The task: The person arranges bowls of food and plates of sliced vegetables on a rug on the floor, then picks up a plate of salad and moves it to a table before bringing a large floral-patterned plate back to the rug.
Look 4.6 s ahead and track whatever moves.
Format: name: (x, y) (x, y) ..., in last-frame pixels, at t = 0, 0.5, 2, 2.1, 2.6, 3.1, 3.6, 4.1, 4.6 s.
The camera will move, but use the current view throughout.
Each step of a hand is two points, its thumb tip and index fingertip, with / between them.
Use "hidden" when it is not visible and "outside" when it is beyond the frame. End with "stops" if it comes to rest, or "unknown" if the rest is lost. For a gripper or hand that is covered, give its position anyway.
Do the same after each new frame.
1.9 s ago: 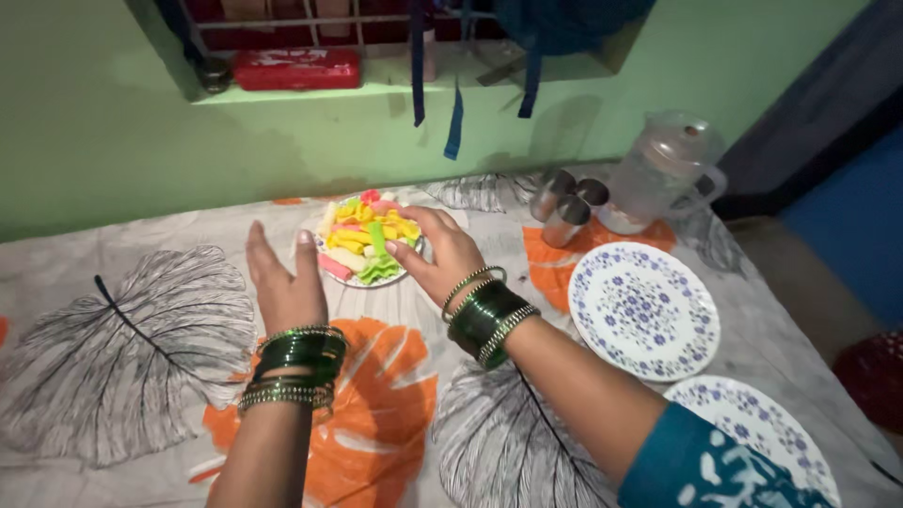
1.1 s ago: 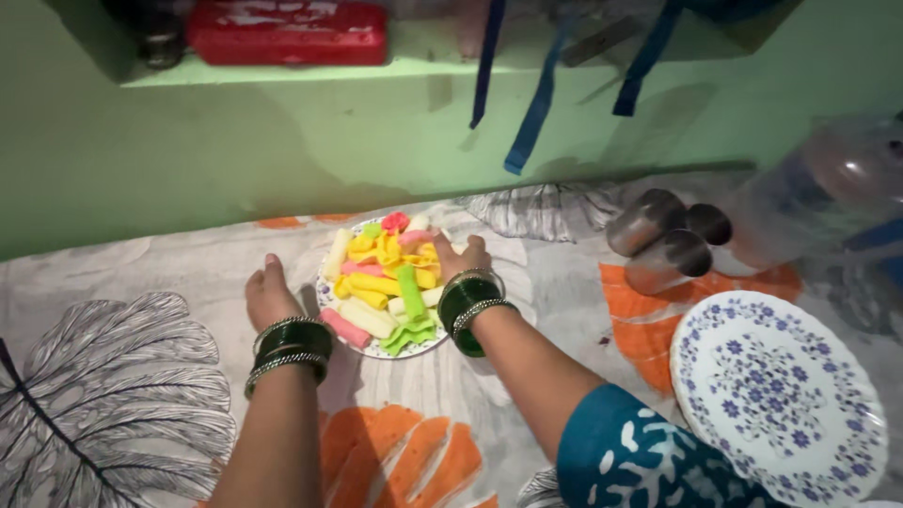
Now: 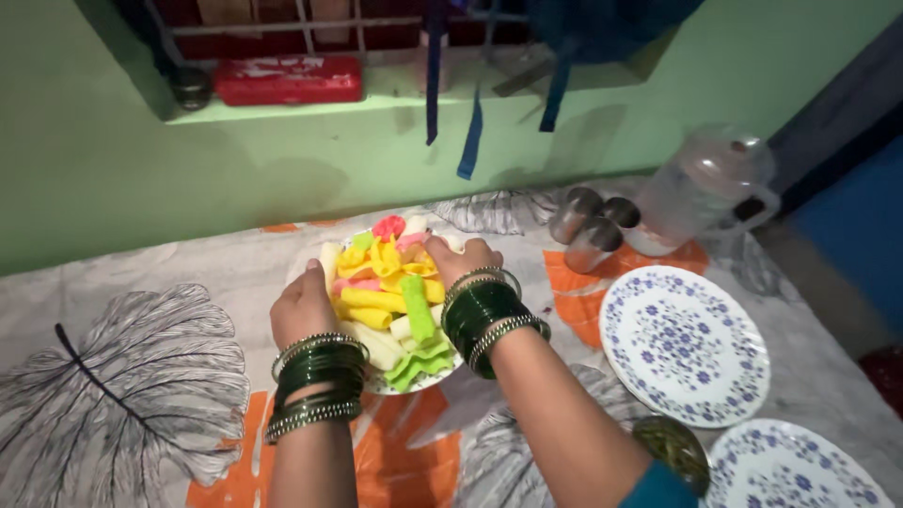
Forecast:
plate of colorful fryum snacks: (391, 306) (474, 480) hidden hidden hidden hidden hidden hidden hidden
left hand: (312, 262)/(322, 275) (412, 385)/(329, 364) unknown
right hand: (425, 242)/(464, 254) (513, 370)/(558, 349) unknown

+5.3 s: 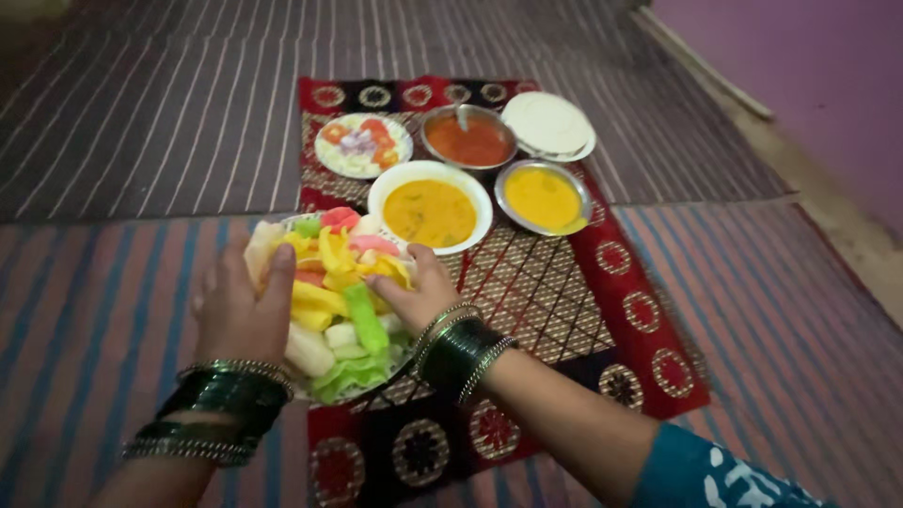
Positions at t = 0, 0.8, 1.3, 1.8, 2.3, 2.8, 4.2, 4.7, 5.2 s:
plate of colorful fryum snacks: (333, 305) (345, 376) (358, 378) (351, 363) (326, 325) (317, 285) (330, 263) (319, 258) (309, 261)
left hand: (288, 258)/(243, 236) (250, 340)/(260, 341) (281, 373)/(292, 383) (291, 394)/(286, 386) (287, 367)/(282, 355) (298, 331)/(288, 326) (299, 305)/(294, 308) (287, 303)/(283, 310) (278, 306)/(277, 318)
right hand: (371, 284)/(411, 248) (379, 354)/(410, 319) (396, 349)/(421, 326) (407, 320)/(412, 342) (419, 334)/(401, 349) (396, 330)/(400, 363) (370, 294)/(369, 305) (421, 302)/(420, 302) (425, 308)/(424, 306)

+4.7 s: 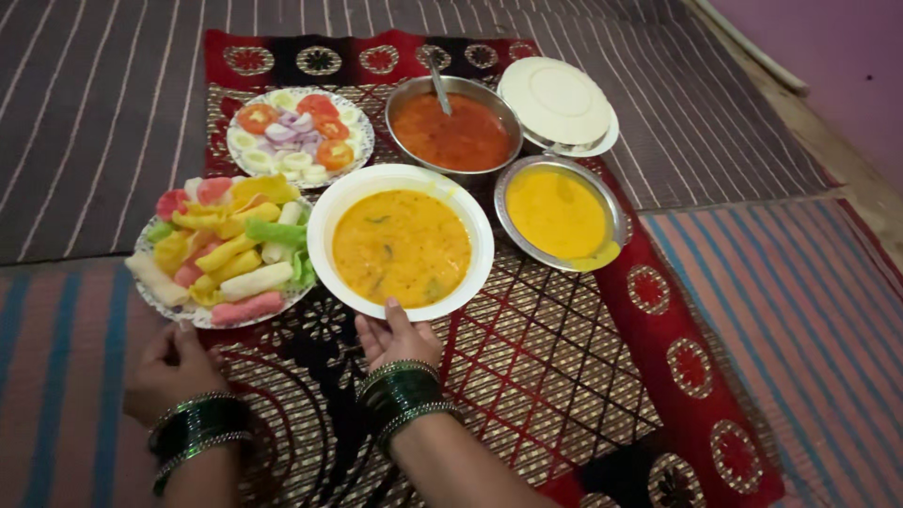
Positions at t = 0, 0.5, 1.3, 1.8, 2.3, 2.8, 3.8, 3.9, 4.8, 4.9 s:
plate of colorful fryum snacks: (226, 250) (211, 255) (221, 219) stops
left hand: (186, 322)/(187, 330) (173, 327)/(179, 341) (251, 306)/(227, 285) (282, 331)/(226, 295) (156, 255)/(83, 193) unknown
right hand: (392, 300)/(393, 297) (398, 310)/(398, 303) (336, 366)/(348, 330) (318, 340)/(308, 299) (206, 258)/(192, 142) unknown

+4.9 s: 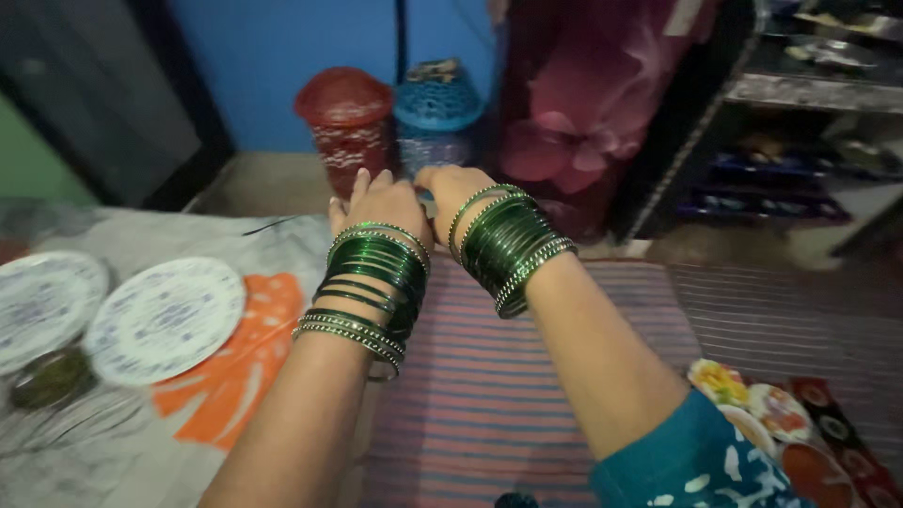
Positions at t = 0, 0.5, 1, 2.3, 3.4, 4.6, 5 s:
small steel bowl of green chilies: (52, 378) (52, 378) (52, 378) (52, 378) (52, 378) (52, 301) outside
left hand: (419, 224)/(404, 191) (187, 297)/(173, 263) outside (9, 359)/outside (79, 372)/(89, 394) (76, 359)/(93, 364) (34, 364)/(5, 354)
right hand: (431, 223)/(418, 179) (202, 294)/(178, 262) (29, 343)/outside outside (156, 318)/(140, 293) (139, 323)/(136, 314) (83, 297)/(91, 293)

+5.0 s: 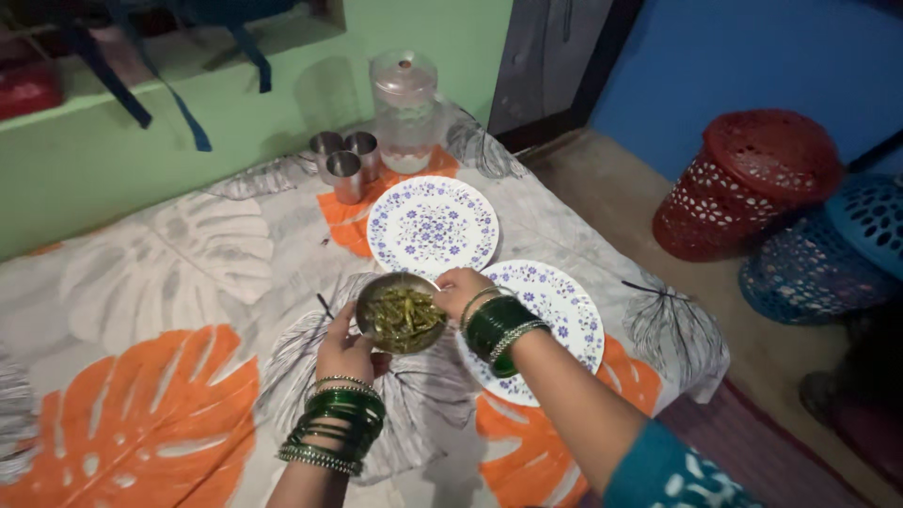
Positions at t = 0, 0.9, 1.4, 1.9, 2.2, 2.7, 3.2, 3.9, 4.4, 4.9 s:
small steel bowl of green chilies: (401, 313) outside outside outside hidden hidden hidden hidden hidden hidden
left hand: (370, 339)/(358, 306) outside/(425, 434) outside outside unknown
right hand: (437, 299)/(440, 290) outside/(595, 482) outside unknown

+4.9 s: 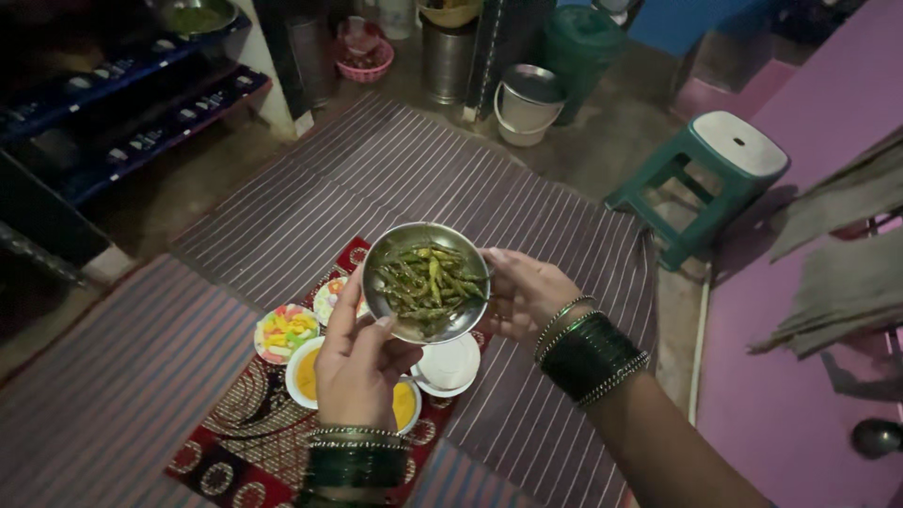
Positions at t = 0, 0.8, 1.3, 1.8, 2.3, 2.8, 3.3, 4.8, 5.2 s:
small steel bowl of green chilies: (426, 282) (354, 258) (328, 332) (342, 353) (346, 354) (343, 365) (362, 395) (315, 465) (304, 461)
left hand: (386, 321)/(364, 267) (315, 297)/(298, 263) (290, 363)/(284, 340) (308, 384)/(295, 361) (312, 378)/(303, 357) (320, 388)/(305, 375) (339, 414)/(327, 400) (311, 491)/(305, 487) (299, 484)/(291, 495)
right hand: (496, 252)/(475, 259) (407, 227)/(403, 233) (380, 299)/(372, 299) (382, 326)/(367, 315) (378, 336)/(365, 324) (370, 339)/(357, 339) (387, 381)/(375, 373) (388, 497)/(365, 471) (389, 502)/(361, 476)

